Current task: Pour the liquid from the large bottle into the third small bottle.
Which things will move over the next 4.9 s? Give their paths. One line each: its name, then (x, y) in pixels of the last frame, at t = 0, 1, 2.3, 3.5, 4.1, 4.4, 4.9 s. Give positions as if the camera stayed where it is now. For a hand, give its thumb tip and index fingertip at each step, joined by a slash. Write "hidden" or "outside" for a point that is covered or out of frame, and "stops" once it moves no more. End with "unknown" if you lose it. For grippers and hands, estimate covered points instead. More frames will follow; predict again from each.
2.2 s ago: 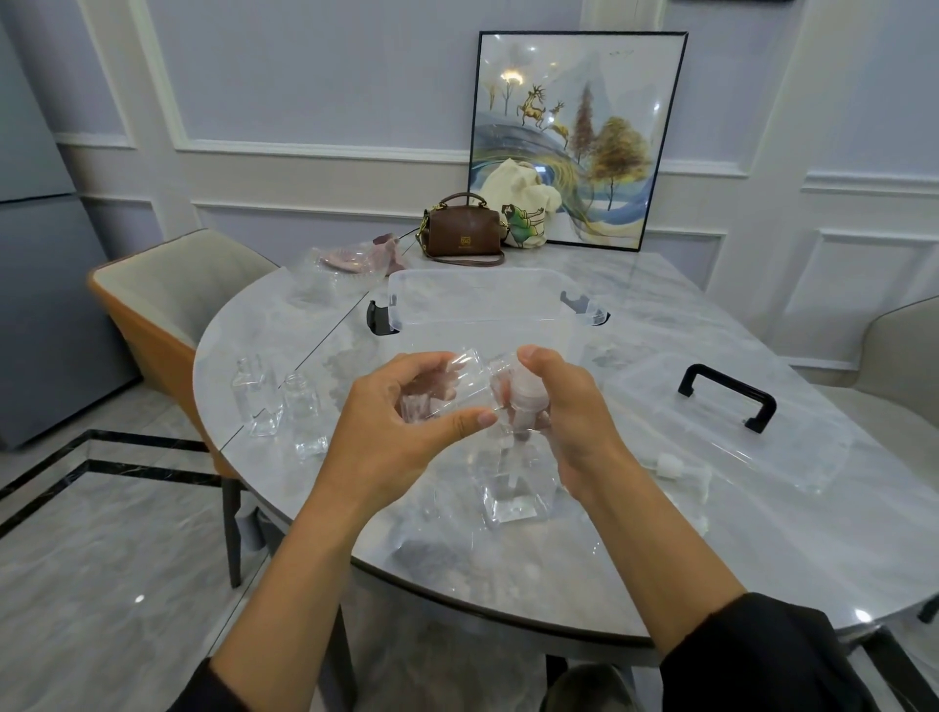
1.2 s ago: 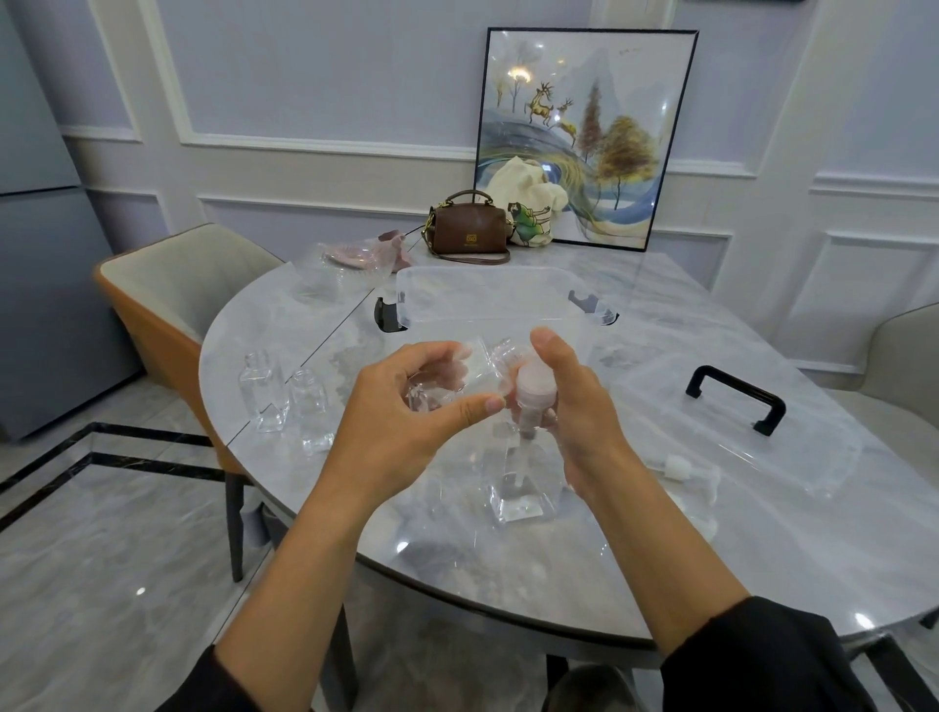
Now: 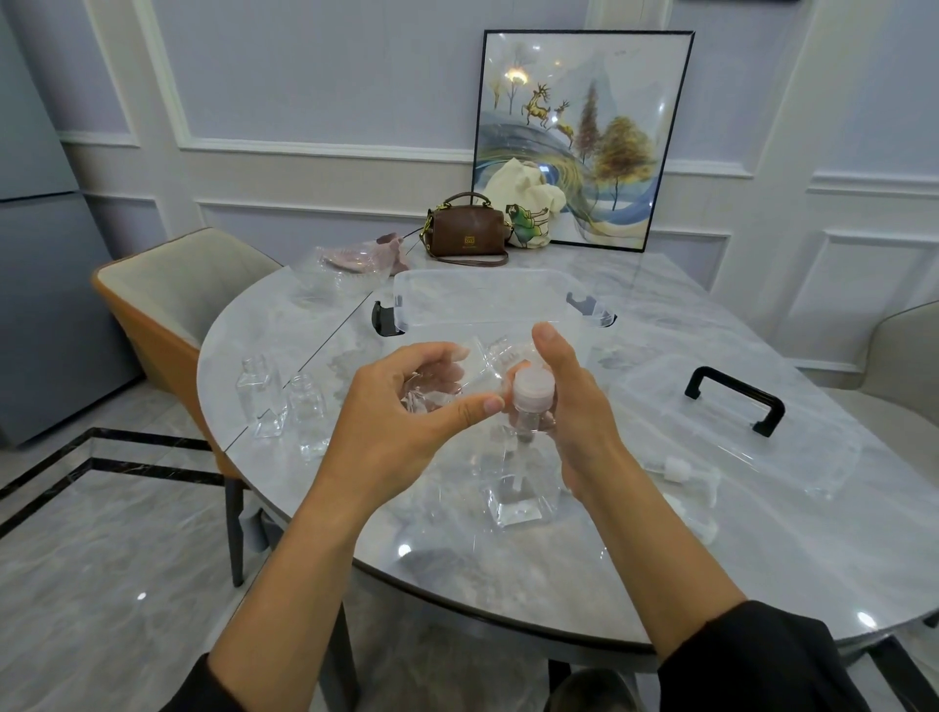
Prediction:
left hand: (494, 398)/(466, 348) (499, 405)/(466, 353) (503, 401)/(471, 357) (502, 405)/(472, 364) (503, 395)/(473, 356) (501, 406)/(470, 366) (504, 400)/(476, 360)
right hand: (534, 320)/(501, 395) (529, 323)/(495, 387) (529, 321)/(492, 389) (526, 335)/(500, 391) (536, 322)/(494, 390) (521, 346)/(501, 392) (532, 313)/(489, 384)

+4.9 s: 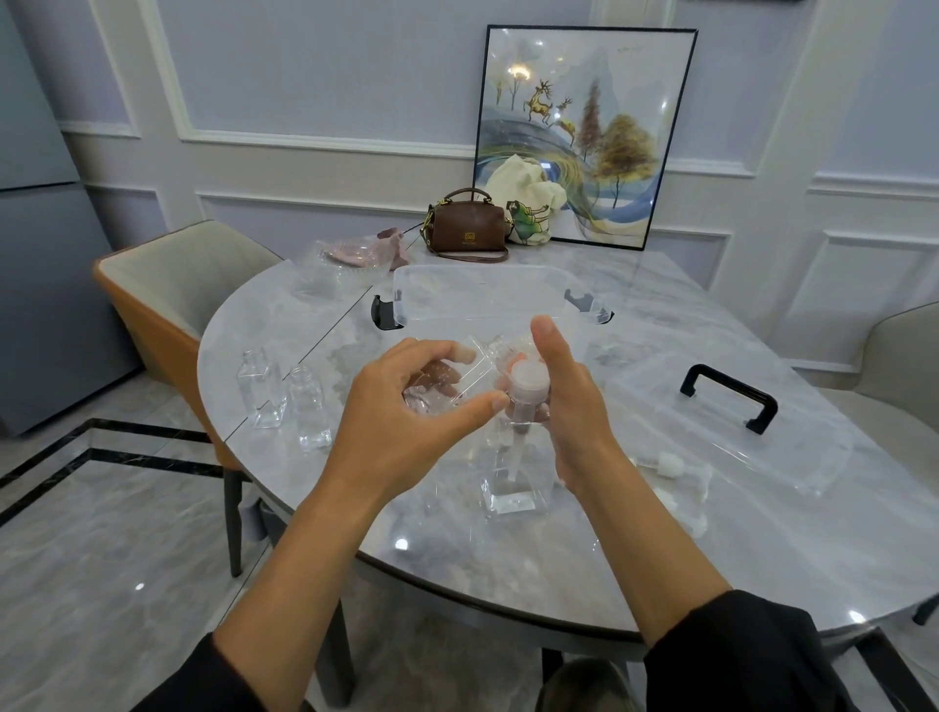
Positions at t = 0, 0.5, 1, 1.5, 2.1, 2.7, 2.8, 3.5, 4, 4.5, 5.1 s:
small clear square bottle: (455, 377) (457, 392) (456, 383) (458, 387) (460, 397) (461, 385) (461, 390) (466, 386) (463, 390) (460, 390) (460, 379)
left hand: (499, 393)/(473, 353) (502, 408)/(473, 372) (504, 401)/(474, 364) (504, 402)/(475, 369) (516, 410)/(477, 379) (512, 400)/(477, 367) (511, 406)/(475, 372) (519, 406)/(481, 362) (511, 409)/(478, 372) (506, 413)/(478, 379) (505, 399)/(478, 364)
right hand: (528, 308)/(485, 377) (524, 342)/(497, 382) (527, 327)/(493, 382) (531, 323)/(497, 385) (527, 340)/(506, 388) (527, 326)/(491, 389) (522, 338)/(497, 387) (532, 312)/(497, 386) (528, 333)/(497, 388) (525, 339)/(497, 389) (542, 318)/(497, 385)

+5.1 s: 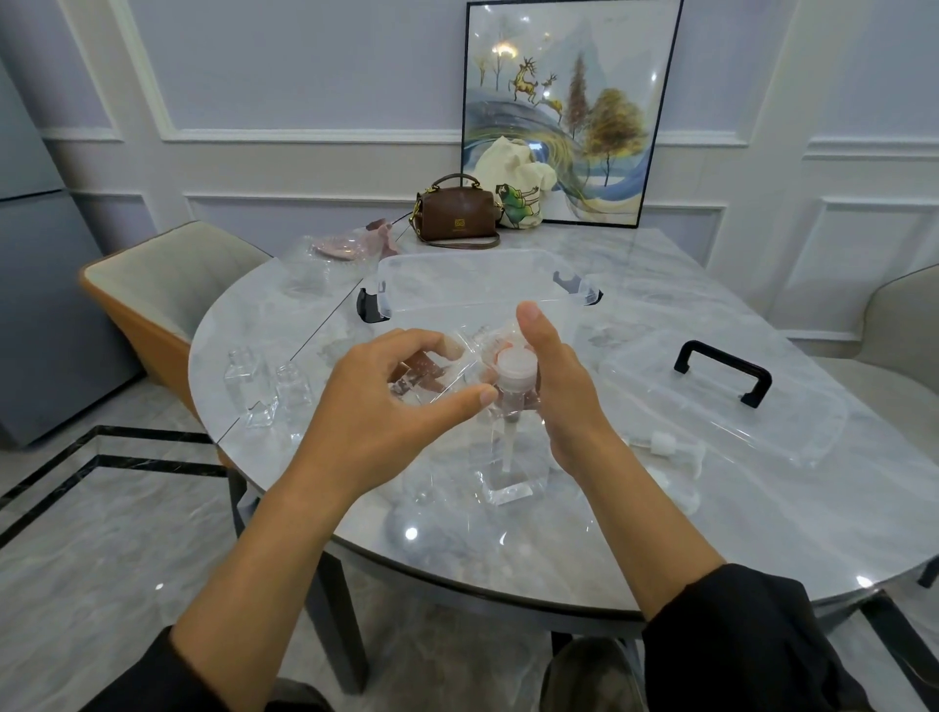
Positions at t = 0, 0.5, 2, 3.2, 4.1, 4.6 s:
left hand: (486, 387)/(459, 353) (488, 401)/(460, 376) (490, 390)/(460, 366) (487, 387)/(461, 358) (488, 382)/(463, 350) (488, 400)/(461, 373)
right hand: (520, 303)/(481, 373) (504, 333)/(487, 381) (504, 326)/(486, 374) (510, 312)/(486, 374) (515, 305)/(483, 378) (502, 329)/(486, 376)

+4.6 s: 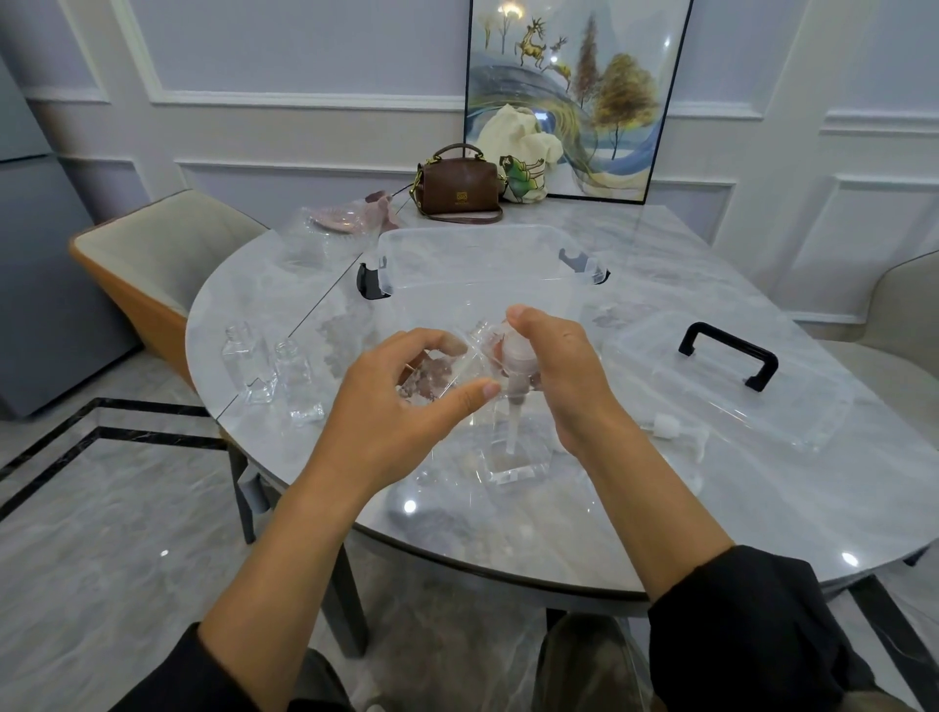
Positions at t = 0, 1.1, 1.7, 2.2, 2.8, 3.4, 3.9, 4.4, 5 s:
small clear square bottle: (446, 367) (448, 359) (451, 371) (453, 361) (434, 390) (445, 369) (450, 351) (456, 347) (449, 345)
left hand: (493, 382)/(465, 354) (493, 373)/(463, 342) (496, 380)/(464, 354) (500, 372)/(467, 344) (474, 388)/(445, 371) (493, 367)/(458, 343) (495, 358)/(462, 325) (499, 357)/(467, 321) (497, 356)/(463, 315)
right hand: (508, 309)/(491, 357) (518, 288)/(489, 357) (510, 310)/(495, 359) (520, 290)/(495, 358) (529, 284)/(495, 361) (531, 283)/(495, 359) (525, 284)/(496, 363) (532, 289)/(493, 357) (515, 297)/(503, 317)

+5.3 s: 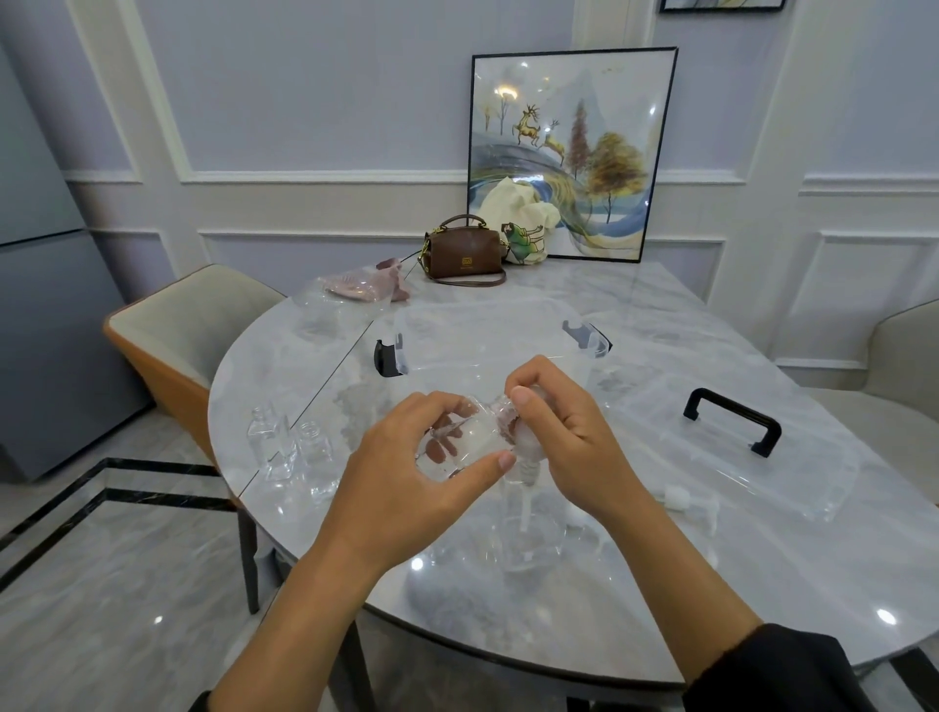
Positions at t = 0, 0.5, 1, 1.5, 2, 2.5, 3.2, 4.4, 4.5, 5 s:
small clear square bottle: (462, 439) (454, 441) (444, 448) (440, 452) (438, 450) (441, 448) (439, 455) stops
left hand: (509, 452)/(478, 413) (496, 459)/(462, 417) (487, 461)/(454, 426) (483, 464)/(450, 429) (482, 462)/(447, 431) (489, 461)/(459, 423) (483, 468)/(453, 432) (485, 464)/(460, 435) (483, 464)/(458, 434) (476, 464)/(447, 427)
right hand: (518, 391)/(512, 410) (500, 393)/(505, 406) (495, 397)/(503, 406) (491, 400)/(506, 408) (490, 401)/(506, 408) (492, 400)/(505, 408) (487, 406)/(510, 407) (484, 407)/(493, 413) (483, 406)/(493, 413) (475, 407)/(498, 411)

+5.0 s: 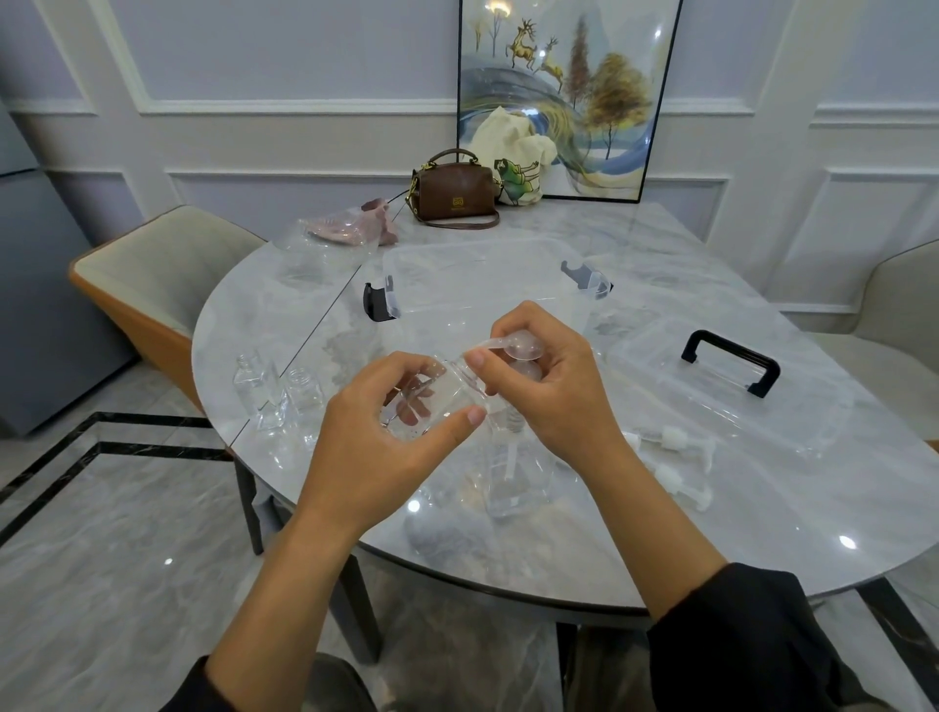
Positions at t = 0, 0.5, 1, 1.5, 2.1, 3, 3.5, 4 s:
small clear square bottle: (433, 399) (430, 389) (440, 370) (435, 371) (438, 372) (443, 400) (439, 389) (440, 388)
left hand: (476, 407)/(444, 370) (476, 397)/(442, 357) (489, 394)/(462, 329) (485, 394)/(464, 341) (483, 387)/(468, 340) (487, 413)/(463, 367) (485, 399)/(455, 349) (484, 401)/(445, 353)
right hand: (473, 348)/(497, 353) (476, 345)/(496, 357) (495, 331)/(490, 352) (490, 333)/(488, 348) (506, 347)/(488, 351) (501, 339)/(498, 378) (496, 320)/(482, 376) (494, 304)/(472, 374)

